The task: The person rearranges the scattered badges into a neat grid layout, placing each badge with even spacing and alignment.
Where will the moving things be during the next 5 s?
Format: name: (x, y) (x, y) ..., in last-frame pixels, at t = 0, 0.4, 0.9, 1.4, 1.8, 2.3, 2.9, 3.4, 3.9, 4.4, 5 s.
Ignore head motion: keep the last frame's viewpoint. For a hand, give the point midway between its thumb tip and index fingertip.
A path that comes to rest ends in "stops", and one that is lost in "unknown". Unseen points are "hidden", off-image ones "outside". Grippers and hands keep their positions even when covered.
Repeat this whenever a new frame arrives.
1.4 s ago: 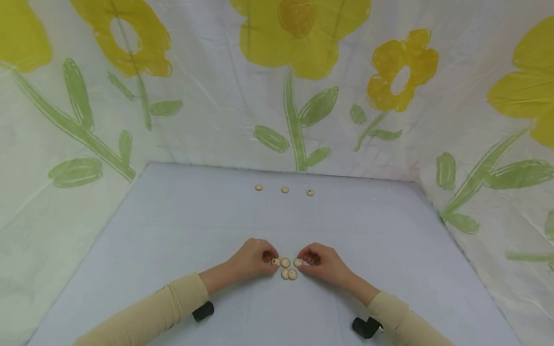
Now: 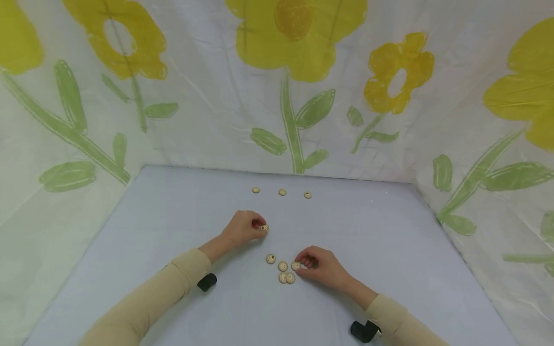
round wooden badge with dark mark: (264, 228) (262, 222) (259, 215) (256, 209) stops
left hand: (262, 229) (259, 223) (255, 217) (252, 210) (250, 207) (250, 207) (250, 206) (255, 211) (260, 223) (265, 234) (268, 247)

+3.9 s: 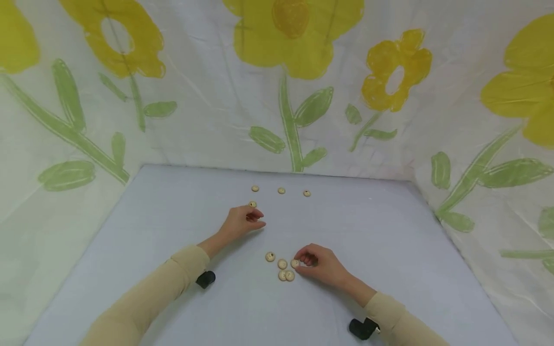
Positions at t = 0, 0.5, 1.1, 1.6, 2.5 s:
left hand: (259, 221) (264, 232) (267, 245) (270, 257) (281, 275)

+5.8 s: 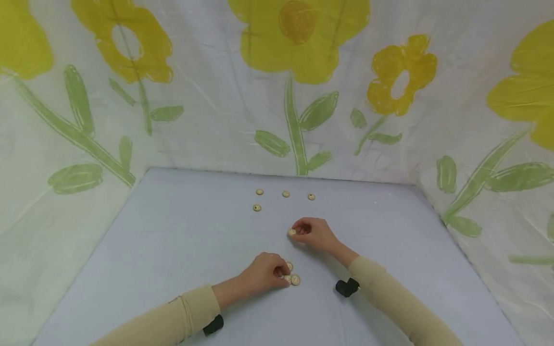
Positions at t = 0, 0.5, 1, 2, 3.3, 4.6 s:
round wooden badge: (292, 233) (290, 224) (287, 217) (286, 209) stops
right hand: (289, 234) (287, 225) (285, 217) (283, 210) (286, 211) (299, 261)

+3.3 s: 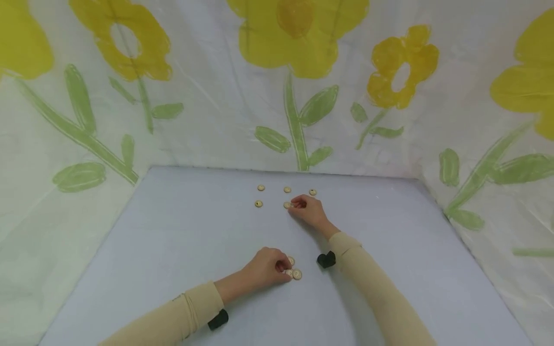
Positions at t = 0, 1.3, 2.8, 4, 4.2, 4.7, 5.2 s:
round wooden badge: (289, 273) (289, 273) (289, 271) (291, 253) (294, 244) (306, 224) (312, 215)
left hand: (287, 275) (286, 273) (286, 274) (288, 255) (291, 246) (303, 225) (308, 214)
right hand: (287, 207) (301, 256) (294, 274) stops

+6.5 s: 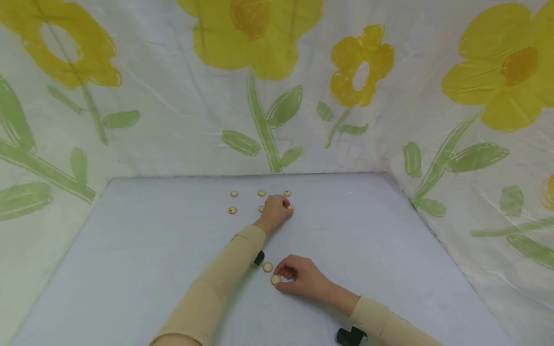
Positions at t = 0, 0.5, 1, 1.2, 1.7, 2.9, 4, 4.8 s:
left hand: (286, 208) (286, 208) (283, 210) (279, 212) (270, 223) (252, 264) (249, 265) (248, 270)

